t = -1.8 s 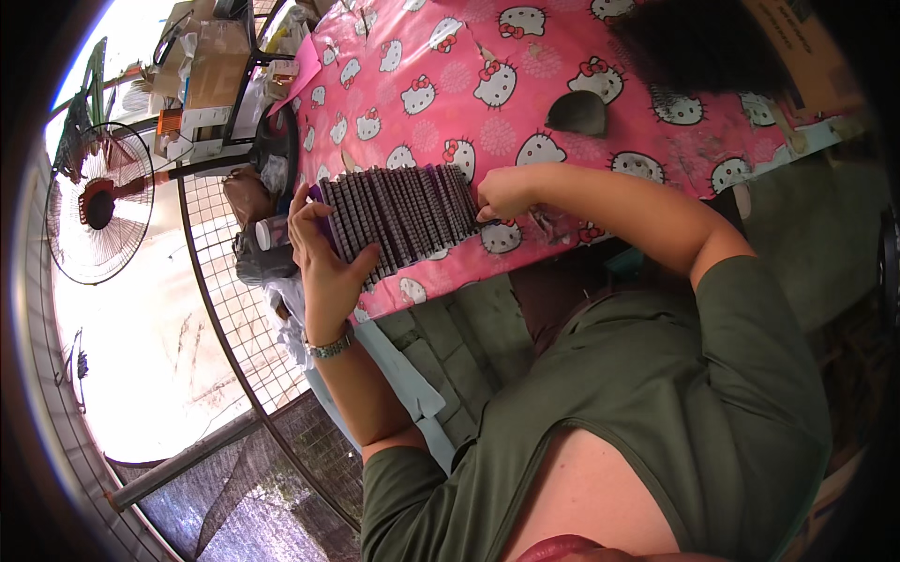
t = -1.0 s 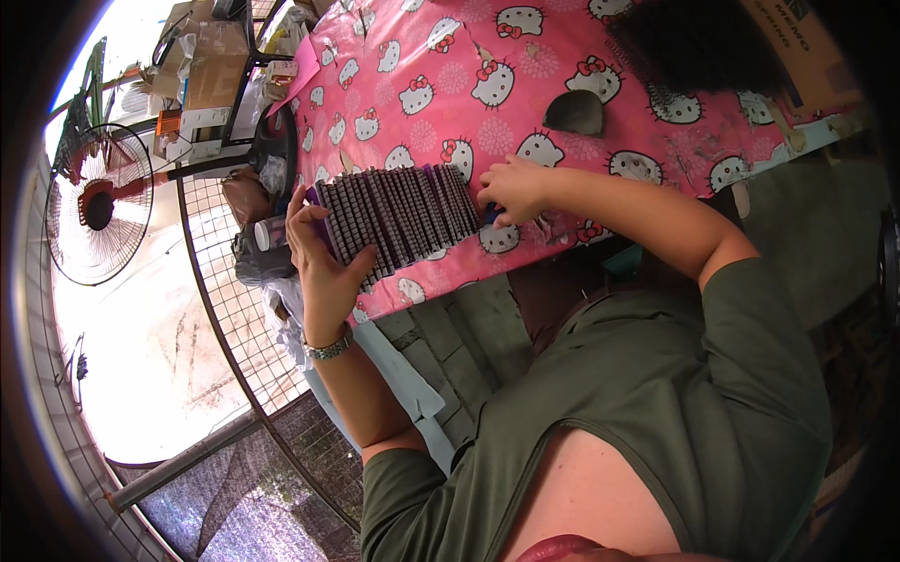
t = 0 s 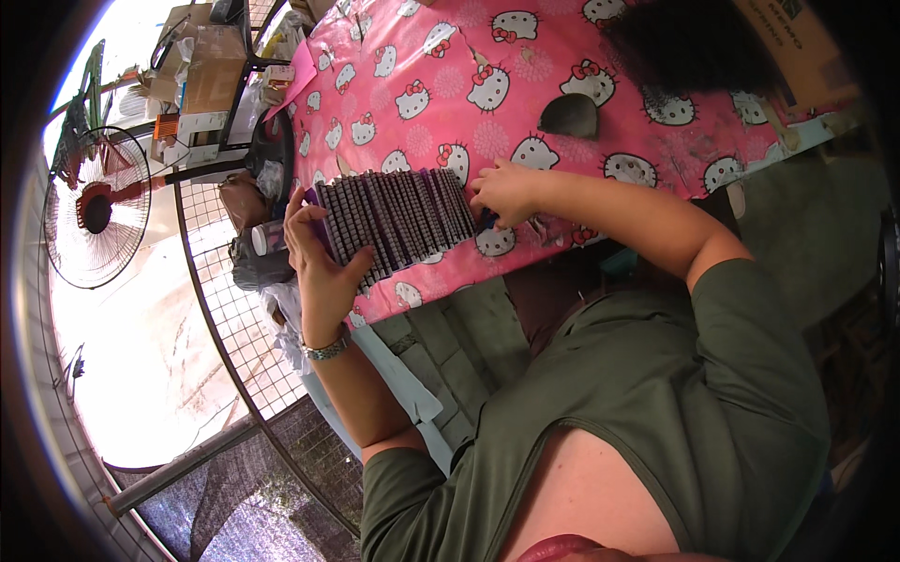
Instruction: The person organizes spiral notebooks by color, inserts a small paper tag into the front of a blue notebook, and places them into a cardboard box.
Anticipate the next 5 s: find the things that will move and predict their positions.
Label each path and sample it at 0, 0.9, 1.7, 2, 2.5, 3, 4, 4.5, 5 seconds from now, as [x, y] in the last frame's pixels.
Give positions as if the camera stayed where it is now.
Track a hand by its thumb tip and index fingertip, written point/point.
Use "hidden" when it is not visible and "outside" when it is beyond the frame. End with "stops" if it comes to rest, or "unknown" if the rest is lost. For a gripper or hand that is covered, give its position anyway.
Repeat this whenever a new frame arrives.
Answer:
stack of purple spiral notebooks: [391, 221] [391, 221] [391, 221] [391, 221] [377, 212] [306, 231] [279, 187] [254, 191] [254, 191]
blue-handled pliers: [485, 221] [483, 222] [503, 169] [511, 149] [511, 166] stops
left hand: [363, 251]/[320, 213] [361, 246]/[321, 209] [298, 202]/[298, 184] [413, 270]/[397, 260] [454, 243]/[435, 236] [391, 239]/[380, 246] [347, 203]/[336, 210] [383, 217]/[366, 215] [404, 248]/[385, 247]
right hand: [501, 231]/[483, 219] [499, 233]/[485, 212] [490, 228]/[495, 213] [498, 197]/[482, 172] [458, 213]/[450, 193] [370, 212]/[370, 204] [376, 226]/[360, 205] [438, 238]/[421, 225] unknown

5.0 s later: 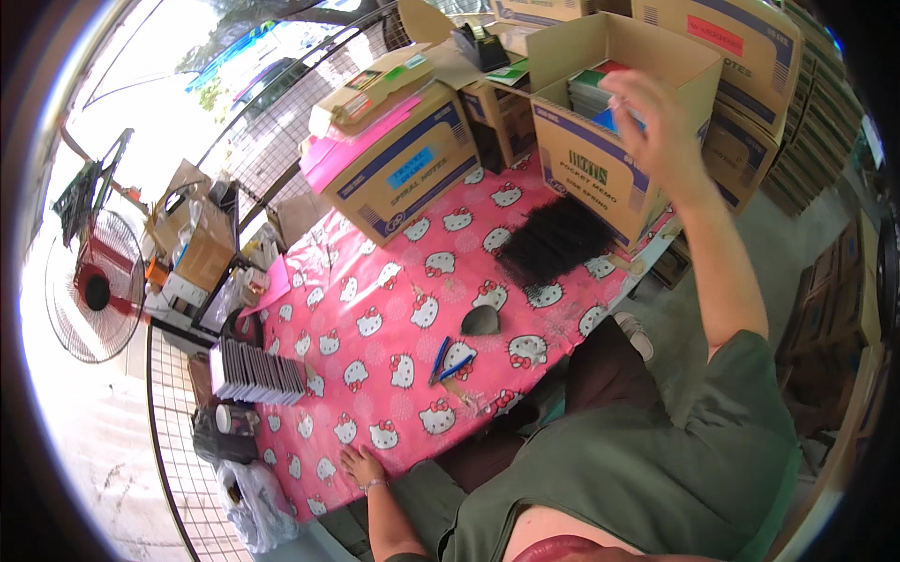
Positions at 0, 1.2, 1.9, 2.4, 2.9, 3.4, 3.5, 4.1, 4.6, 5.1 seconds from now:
stack of blue notebooks: [610, 118] [610, 118] [635, 144] [635, 142] [632, 150] [628, 150] [628, 153] [557, 108] [413, 390] [446, 433]
left hand: [362, 446]/[344, 446] [602, 157]/[581, 132] [624, 139]/[611, 151] [629, 138]/[619, 165] [630, 140]/[615, 168] [624, 135]/[618, 164] [624, 139]/[618, 166] [514, 64]/[523, 85] [378, 377]/[388, 373] [419, 421]/[427, 421]
right hand: [616, 102]/[611, 85] [662, 164]/[667, 150] [656, 166]/[657, 150] [657, 164]/[661, 133] [655, 167]/[660, 133] [659, 168]/[665, 134] [660, 169]/[665, 134] [702, 133]/[697, 121] [694, 132]/[689, 116] [689, 131]/[685, 116]

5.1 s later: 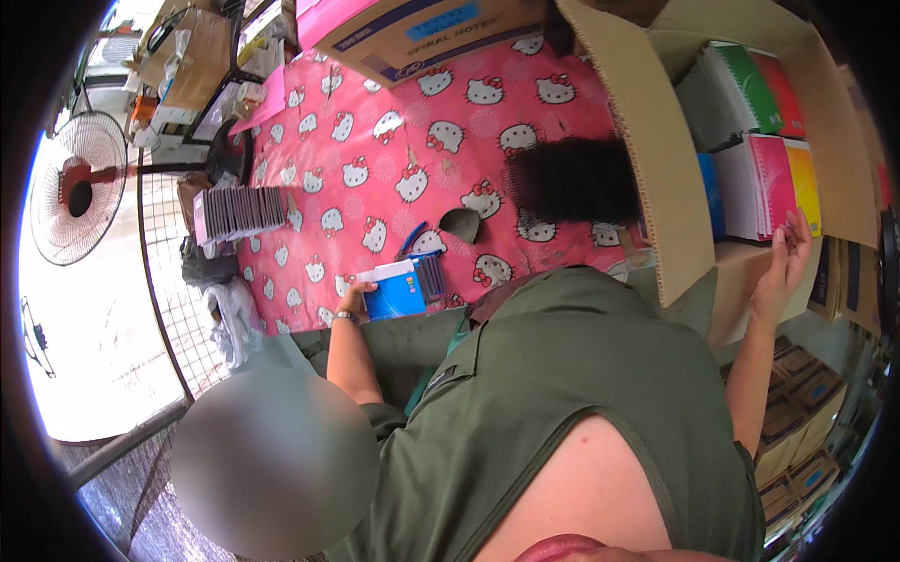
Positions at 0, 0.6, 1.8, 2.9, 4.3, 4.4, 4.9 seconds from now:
stack of blue notebooks: [709, 197] [709, 197] [679, 192] [681, 93] [387, 278] [387, 281] [398, 301]
left hand: [376, 285]/[385, 279] [725, 132]/[711, 117] [680, 186]/[681, 187] outside/[667, 45] [383, 322]/[400, 282] [371, 346]/[390, 304] [368, 305]/[376, 288]
right hand: [781, 231]/[793, 209] [656, 278]/[665, 243] [664, 261]/[659, 233] [760, 223]/[747, 178] [359, 269]/[382, 203] [350, 277]/[366, 215] [363, 314]/[367, 276]

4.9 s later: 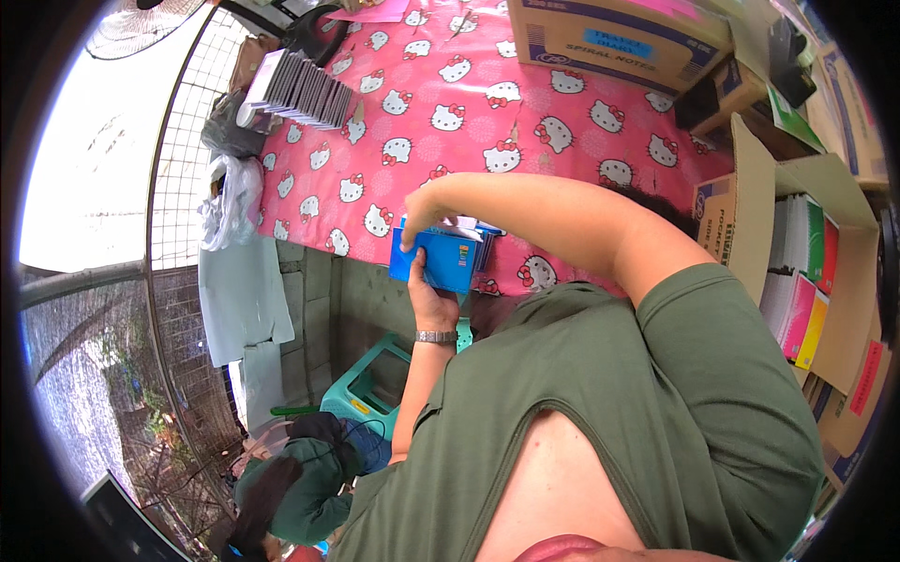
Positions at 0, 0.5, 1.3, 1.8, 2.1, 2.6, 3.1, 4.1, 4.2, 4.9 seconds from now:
stack of blue notebooks: [437, 259] [425, 250] [518, 270] stops
left hand: [417, 249]/[426, 236] [396, 239]/[415, 226] [791, 272]/[788, 253] unknown
right hand: [406, 256]/[417, 220] [409, 207]/[439, 199] [744, 372]/[766, 359] [721, 357]/[741, 346] [724, 357]/[740, 341] [719, 359]/[737, 342] stops

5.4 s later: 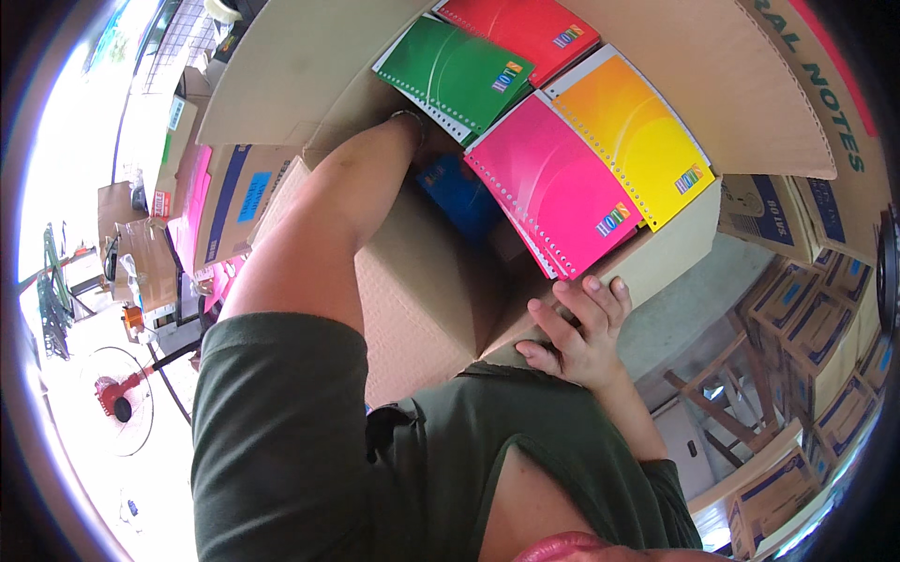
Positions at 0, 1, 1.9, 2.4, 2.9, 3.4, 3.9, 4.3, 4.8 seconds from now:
stack of blue notebooks: hidden hidden hidden hidden hidden [272, 243] [279, 348] [286, 353] [313, 377]
right hand: [515, 347]/[528, 309] [513, 352]/[525, 312] [510, 351]/[521, 312] [509, 349]/[519, 310] [513, 345]/[525, 306] [552, 339]/[566, 292] [259, 362]/[270, 337] [281, 358]/[288, 292] [317, 368]/[317, 350]

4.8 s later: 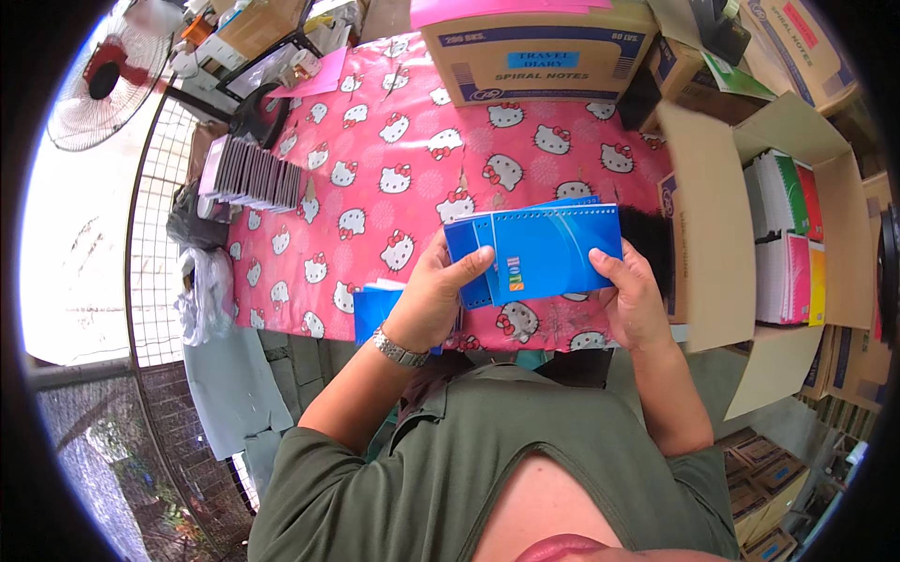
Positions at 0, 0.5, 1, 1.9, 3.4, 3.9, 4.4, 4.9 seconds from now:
stack of blue notebooks: [532, 253] [388, 312] [412, 318] stops
thin bunch of blue notebooks: [555, 250] [536, 282] [389, 332] [404, 304] [371, 317] stops
left hand: [489, 247]/[488, 226] [359, 286]/[373, 284] [299, 291]/[313, 249] [394, 341]/[394, 321] [380, 313]/[374, 297] [378, 314]/[372, 299] [382, 311]/[383, 293] [397, 322]/[393, 301]
right hand: [596, 250]/[582, 233] [591, 299]/[580, 256] [399, 327]/[384, 275] [407, 264]/[405, 244] [410, 310]/[397, 259] [408, 312]/[387, 298] [414, 324]/[403, 297] [470, 208]/[471, 197]

